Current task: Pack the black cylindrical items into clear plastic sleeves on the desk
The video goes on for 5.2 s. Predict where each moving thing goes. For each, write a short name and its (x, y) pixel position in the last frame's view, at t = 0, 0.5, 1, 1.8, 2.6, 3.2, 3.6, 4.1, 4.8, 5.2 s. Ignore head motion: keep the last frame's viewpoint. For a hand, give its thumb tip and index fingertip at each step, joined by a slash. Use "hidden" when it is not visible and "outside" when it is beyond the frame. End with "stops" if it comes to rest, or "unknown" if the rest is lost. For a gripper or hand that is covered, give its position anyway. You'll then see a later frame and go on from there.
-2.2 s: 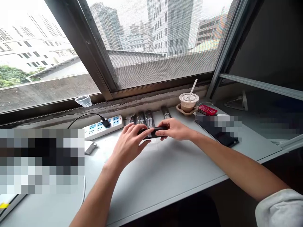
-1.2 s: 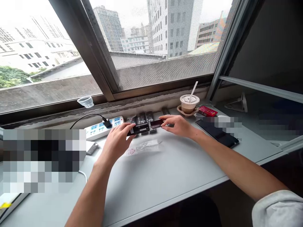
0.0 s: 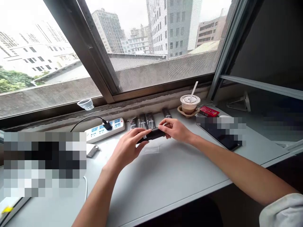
black remote control: (151, 135) (155, 138) (160, 122) (158, 128) (156, 147) (154, 176) (154, 169) (158, 161) (156, 149) (159, 125)
clear plastic sleeve: (150, 149) (150, 149) (150, 149) (144, 163) (156, 170) (156, 176) (154, 168) (159, 161) (156, 149) (159, 125)
left hand: (147, 141)/(151, 131) (152, 144)/(157, 133) (151, 151)/(151, 132) (155, 149)/(156, 131) (154, 134)/(153, 138) (156, 135)/(153, 137) (153, 133)/(146, 134) (151, 136)/(150, 134) (155, 135)/(151, 131) (160, 112)/(156, 111)
right hand: (158, 127)/(160, 129) (159, 138)/(159, 131) (163, 128)/(161, 111) (158, 133)/(167, 111) (157, 129)/(157, 127) (156, 134)/(160, 134) (155, 133)/(154, 140) (157, 135)/(151, 133) (162, 122)/(158, 119) (166, 121)/(163, 121)

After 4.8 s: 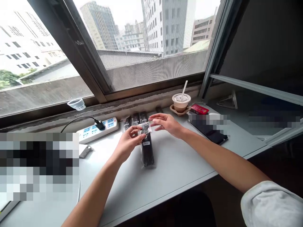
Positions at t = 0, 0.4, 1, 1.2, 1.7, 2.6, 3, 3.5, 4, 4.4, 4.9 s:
black remote control: (147, 147) (152, 124) (153, 117) stops
black remote control: (143, 117) (143, 117) (143, 117) (151, 115) (134, 113) (148, 137) (152, 127) (138, 130) (129, 139) (131, 134) (121, 132)
clear plastic sleeve: (147, 147) (152, 124) (153, 117) stops
clear plastic sleeve: (143, 117) (143, 117) (143, 117) (151, 115) (136, 114) (107, 138) (129, 145) (134, 150) stops
left hand: (146, 134)/(143, 130) (153, 111)/(149, 110) (150, 126)/(144, 125) (150, 129)/(144, 125) (123, 115)/(117, 107) (140, 140)/(144, 124) (132, 144)/(135, 135) (142, 153)/(142, 138) (140, 138)/(150, 131) (136, 137)/(142, 126) (125, 137)/(128, 127)
right hand: (153, 121)/(150, 118) (157, 120)/(155, 120) (156, 129)/(151, 129) (157, 130)/(152, 130) (152, 118)/(151, 123) (150, 134)/(146, 127) (158, 115)/(159, 116) (151, 135)/(151, 129) (148, 138)/(143, 122) (149, 136)/(147, 127) (154, 130)/(149, 130)

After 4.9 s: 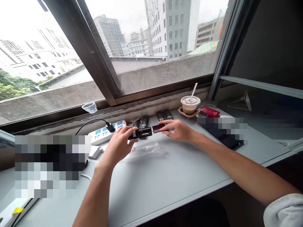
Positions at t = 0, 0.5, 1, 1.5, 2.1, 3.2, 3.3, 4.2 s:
black remote control: (140, 133) (141, 133) (143, 132) (156, 138) (165, 130) (158, 137) (157, 140) (160, 172)
clear plastic sleeve: (148, 149) (148, 149) (148, 149) (148, 149) (148, 149) (152, 169) (154, 172) (161, 173)
left hand: (136, 139)/(138, 129) (137, 139)/(139, 129) (138, 137)/(139, 128) (152, 143)/(158, 133) (150, 154)/(150, 138) (153, 134)/(153, 135) (153, 134)/(153, 137) (155, 133)/(153, 137)
right hand: (164, 133)/(159, 132) (164, 134)/(157, 126) (163, 125)/(158, 126) (160, 134)/(159, 132) (166, 132)/(164, 111) (159, 132)/(162, 119) (158, 133)/(161, 121) (159, 137)/(160, 133)

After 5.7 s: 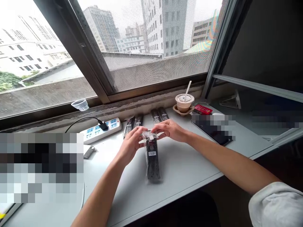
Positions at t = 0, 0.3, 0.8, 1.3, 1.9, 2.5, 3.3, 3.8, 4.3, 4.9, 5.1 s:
black remote control: (152, 159) (155, 156) (152, 129) (149, 119) stops
black remote control: (138, 120) (138, 120) (140, 124) (142, 127) (125, 118) (139, 121) (148, 132) (163, 120) (150, 126) (150, 133) (150, 132)
clear plastic sleeve: (152, 158) (154, 156) (152, 129) (149, 119) stops
clear plastic sleeve: (138, 120) (138, 120) (140, 124) (142, 127) (125, 118) (142, 122) (131, 136) (138, 145) (142, 146) stops
left hand: (143, 128)/(147, 131) (153, 136)/(148, 132) (147, 120)/(145, 117) (147, 116)/(143, 116) (123, 117)/(118, 112) (121, 111)/(120, 108) (138, 139)/(140, 130) (142, 149)/(144, 140) (145, 139)/(146, 131) (147, 140)/(156, 132) (147, 140)/(157, 131)
right hand: (156, 126)/(152, 132) (152, 136)/(151, 131) (156, 127)/(154, 126) (154, 139)/(149, 133) (153, 130)/(152, 129) (158, 118)/(152, 126) (155, 133)/(154, 129) (160, 115)/(160, 113) (154, 134)/(153, 131) (153, 136)/(152, 133) (153, 136)/(151, 133)

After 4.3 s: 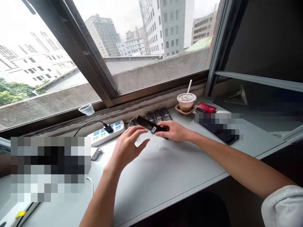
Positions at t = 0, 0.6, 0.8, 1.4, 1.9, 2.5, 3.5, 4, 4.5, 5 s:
black remote control: (151, 127) (153, 133) (152, 133) (137, 130) (137, 131) (151, 133) (157, 136) (155, 120) (163, 123) (159, 124)
clear plastic sleeve: (146, 145) (146, 145) (146, 145) (146, 145) (146, 145) (146, 145) (146, 145) (146, 145) (141, 150) (139, 165)
left hand: (148, 140)/(149, 132) (150, 141)/(158, 132) (150, 141)/(159, 132) (135, 136)/(137, 127) (135, 136)/(136, 127) (147, 140)/(150, 129) (158, 145)/(164, 136) (144, 135)/(142, 126) (144, 153)/(146, 139) (154, 149)/(153, 132)
right hand: (157, 135)/(156, 132) (156, 137)/(155, 134) (156, 136)/(154, 134) (160, 128)/(159, 128) (159, 130)/(155, 119) (157, 125)/(156, 127) (155, 139)/(151, 134) (161, 118)/(158, 116) (161, 124)/(170, 107) (157, 127)/(168, 110)

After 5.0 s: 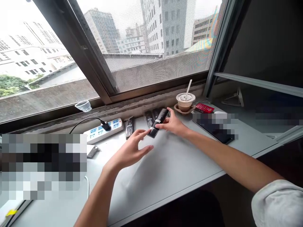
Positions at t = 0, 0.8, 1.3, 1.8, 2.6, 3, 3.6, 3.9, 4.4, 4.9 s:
black remote control: (158, 123) (154, 147) (151, 167) (150, 165) (151, 156) (144, 129) (146, 123) stops
black remote in clear sleeve: (130, 127) (130, 127) (130, 127) (130, 127) (130, 127) (130, 127) (137, 124) (132, 125) (143, 112) hidden
clear plastic sleeve: (137, 163) (154, 168) (151, 168) (150, 164) (152, 155) (144, 129) (146, 123) stops
left hand: (152, 147)/(152, 130) (149, 133)/(148, 136) (152, 132)/(150, 136) (145, 128)/(142, 126) (151, 138)/(146, 134) (141, 122)/(137, 117) (137, 118)/(136, 115) (132, 134)/(125, 129) (123, 121)/(117, 109) (128, 115)/(124, 110)
right hand: (156, 126)/(167, 109) (154, 129)/(153, 126) (154, 137)/(157, 134) (154, 136)/(152, 141) (156, 130)/(152, 133) (156, 128)/(152, 129) (156, 127)/(153, 128) (155, 130)/(153, 130) (159, 116)/(155, 122) (159, 123)/(155, 128)

